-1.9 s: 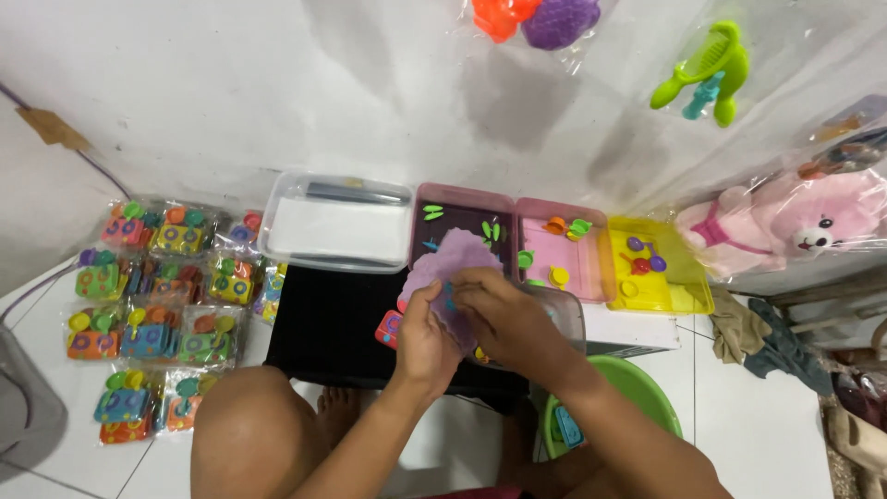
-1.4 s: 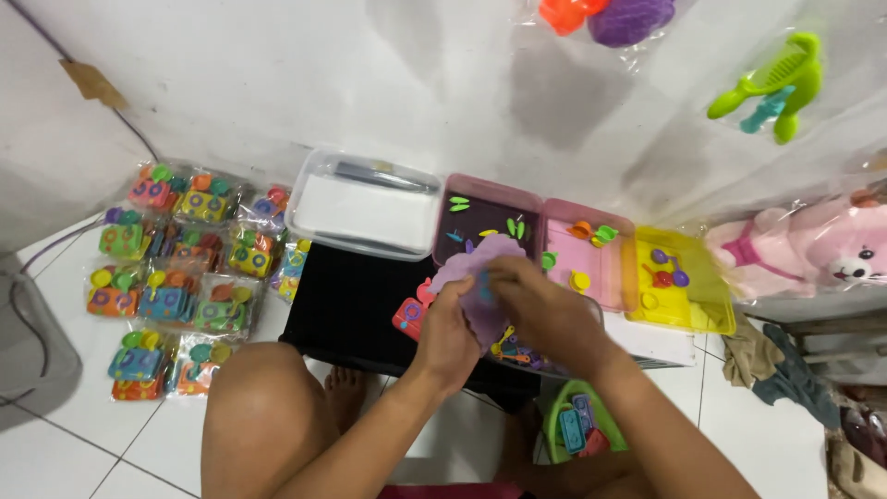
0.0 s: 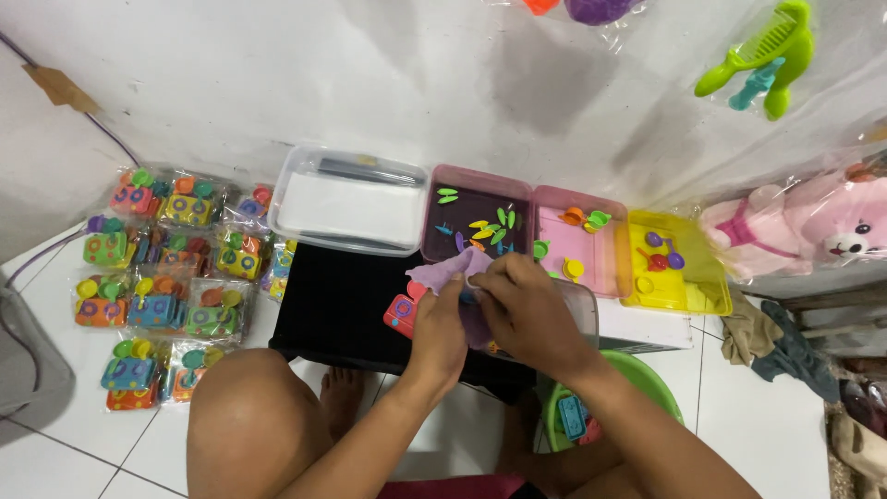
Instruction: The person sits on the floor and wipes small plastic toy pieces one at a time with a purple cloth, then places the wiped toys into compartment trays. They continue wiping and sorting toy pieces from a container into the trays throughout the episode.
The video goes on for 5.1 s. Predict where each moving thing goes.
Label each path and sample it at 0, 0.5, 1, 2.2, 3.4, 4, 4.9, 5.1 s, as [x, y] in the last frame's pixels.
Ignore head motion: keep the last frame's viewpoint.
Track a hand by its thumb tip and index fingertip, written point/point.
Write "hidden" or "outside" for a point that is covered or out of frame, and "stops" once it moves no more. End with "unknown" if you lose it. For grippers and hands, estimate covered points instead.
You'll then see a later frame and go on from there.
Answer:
purple cloth: [457, 280] [451, 282] [440, 273] [344, 256] [390, 267] [368, 278] [395, 297] [398, 291]
blue toy pan: [467, 295] [456, 285] [446, 284] [435, 270] hidden hidden hidden hidden
left hand: [460, 265]/[476, 281] [443, 259]/[462, 268] [436, 262]/[452, 277] [328, 259]/[350, 256] [338, 262]/[370, 227] [365, 239]/[394, 215] [373, 276]/[400, 261] [375, 277]/[400, 264]
right hand: [476, 296]/[472, 284] [470, 285]/[469, 268] [450, 291]/[448, 285] [442, 281]/[437, 266] [447, 247]/[450, 219] [487, 213]/[491, 210] [500, 246]/[499, 229] [507, 221]/[499, 216]

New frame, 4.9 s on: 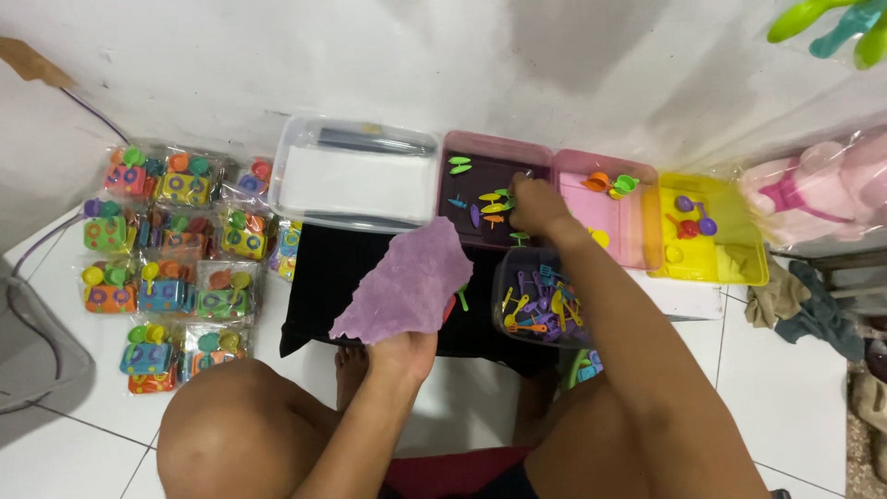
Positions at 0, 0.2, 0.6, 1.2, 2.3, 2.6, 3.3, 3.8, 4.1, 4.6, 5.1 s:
purple cloth: [409, 284] [412, 277] [430, 271] [447, 293] [422, 259] [415, 255] [429, 271] [418, 263] [440, 263] [464, 258] [482, 266]
small blue toy piece: hidden [522, 188] [508, 212] [474, 271] hidden hidden hidden hidden hidden hidden hidden
left hand: [384, 262]/[413, 244] [386, 264]/[413, 248] [403, 271]/[433, 260] [412, 299]/[459, 288] [405, 270]/[433, 252] [405, 275]/[429, 259] [420, 280]/[439, 261] [380, 273]/[393, 250] [385, 359]/[419, 251] [403, 253]/[433, 225] [448, 234]/[483, 208]
right hand: [516, 215]/[514, 197] [525, 189]/[515, 184] [459, 284]/[446, 261] [433, 359]/[450, 283] [414, 332]/[428, 264] [406, 330]/[420, 268] [446, 245]/[444, 223] [480, 218]/[469, 224] [481, 256]/[491, 202] [503, 266]/[501, 217] [581, 194]/[551, 206]

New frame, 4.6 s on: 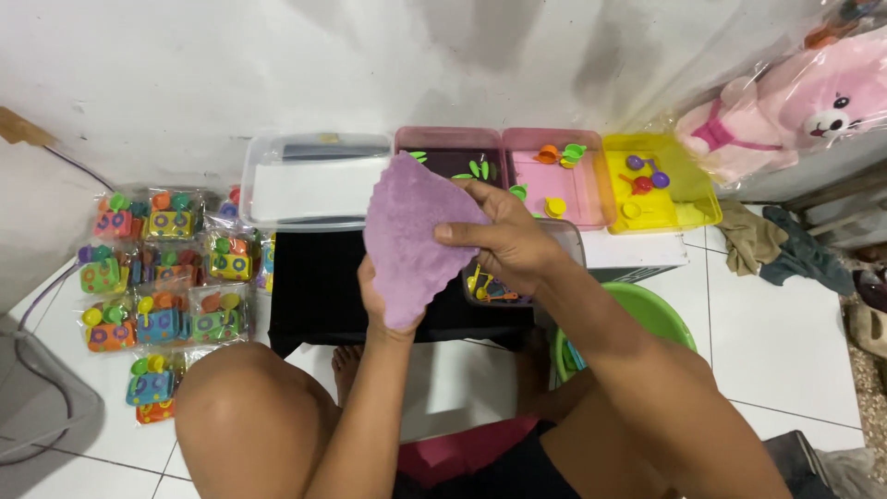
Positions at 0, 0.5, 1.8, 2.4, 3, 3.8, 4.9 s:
purple cloth: [413, 236] [437, 244] [488, 256] [483, 216] [492, 241] [471, 214] [443, 167]
purple toy utensil set: hidden hidden [501, 219] [452, 228] [481, 188] [478, 184] [475, 142]
left hand: [363, 244]/[385, 213] [401, 220]/[427, 190] [432, 220]/[452, 198] [439, 220]/[471, 207] [479, 229]/[483, 216] [475, 202]/[466, 191] [449, 150]/[438, 143]
right hand: [437, 230]/[435, 190] [512, 162]/[492, 180] [514, 225]/[506, 214] [458, 254]/[458, 251] [500, 187]/[501, 175] [497, 182]/[501, 171] [471, 174]/[483, 154]

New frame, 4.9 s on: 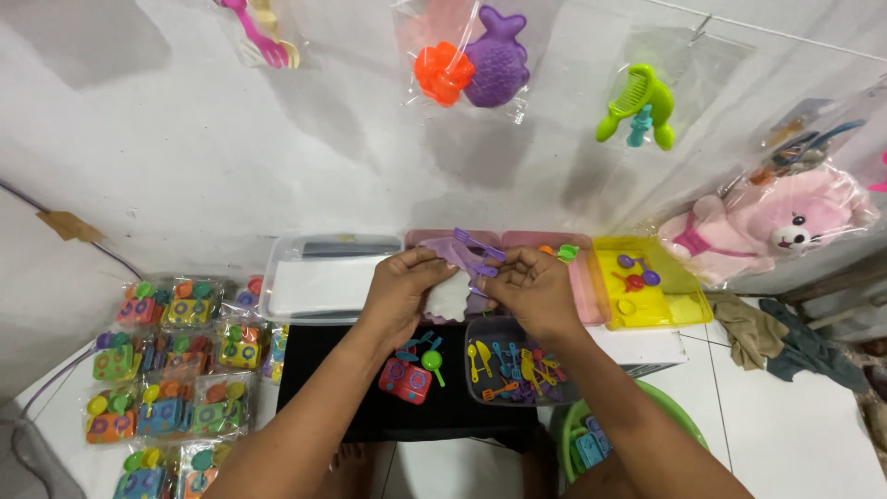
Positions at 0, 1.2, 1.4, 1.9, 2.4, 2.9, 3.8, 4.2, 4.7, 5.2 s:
purple toy utensil set: [480, 255] [489, 295] [485, 297] [491, 278] [486, 283] [482, 268] [471, 273] [471, 258] [475, 241] [473, 242]
left hand: [457, 264]/[448, 257] [464, 257]/[459, 248] [465, 261]/[453, 253] [465, 267]/[461, 255] [467, 267]/[458, 261] [462, 262]/[462, 257] [473, 269]/[462, 250] [474, 279]/[461, 258] [465, 256]/[447, 251] [473, 261]/[455, 257]
right hand: [477, 283]/[487, 264] [491, 258]/[492, 267] [483, 264]/[483, 270] [489, 255]/[493, 251] [487, 258]/[488, 258] [491, 247]/[496, 241] [479, 267]/[489, 254] [482, 259]/[494, 242] [494, 254]/[508, 246] [483, 260]/[496, 255]

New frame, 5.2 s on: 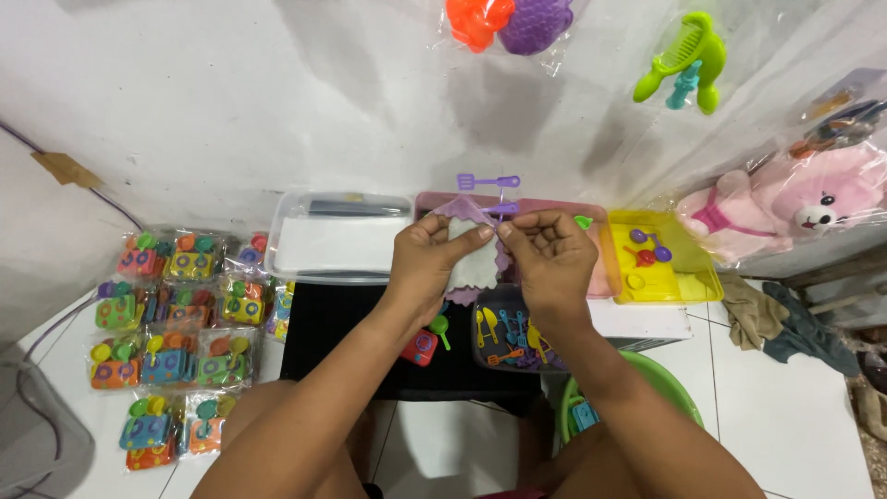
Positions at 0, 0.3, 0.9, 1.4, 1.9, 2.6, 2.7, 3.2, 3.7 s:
purple cloth: [470, 249] [468, 243] [478, 253] [372, 225] [329, 258] [352, 364] stops
purple toy utensil set: [498, 205] [496, 209] [524, 207] [441, 301] [442, 309] [444, 322] stops
left hand: [496, 225]/[476, 220] [485, 232]/[472, 225] [466, 220]/[478, 222] [323, 174]/[363, 187] [319, 243]/[320, 244] [370, 261]/[366, 263] [395, 249]/[383, 245] [403, 235]/[400, 233] [431, 257]/[441, 255]
right hand: [505, 225]/[520, 221] [506, 221]/[522, 201] [514, 215]/[525, 208] [446, 297]/[451, 290] [447, 325]/[443, 310] [494, 276]/[488, 254] [489, 280]/[483, 259] [518, 270]/[510, 252] [476, 277]/[492, 201]

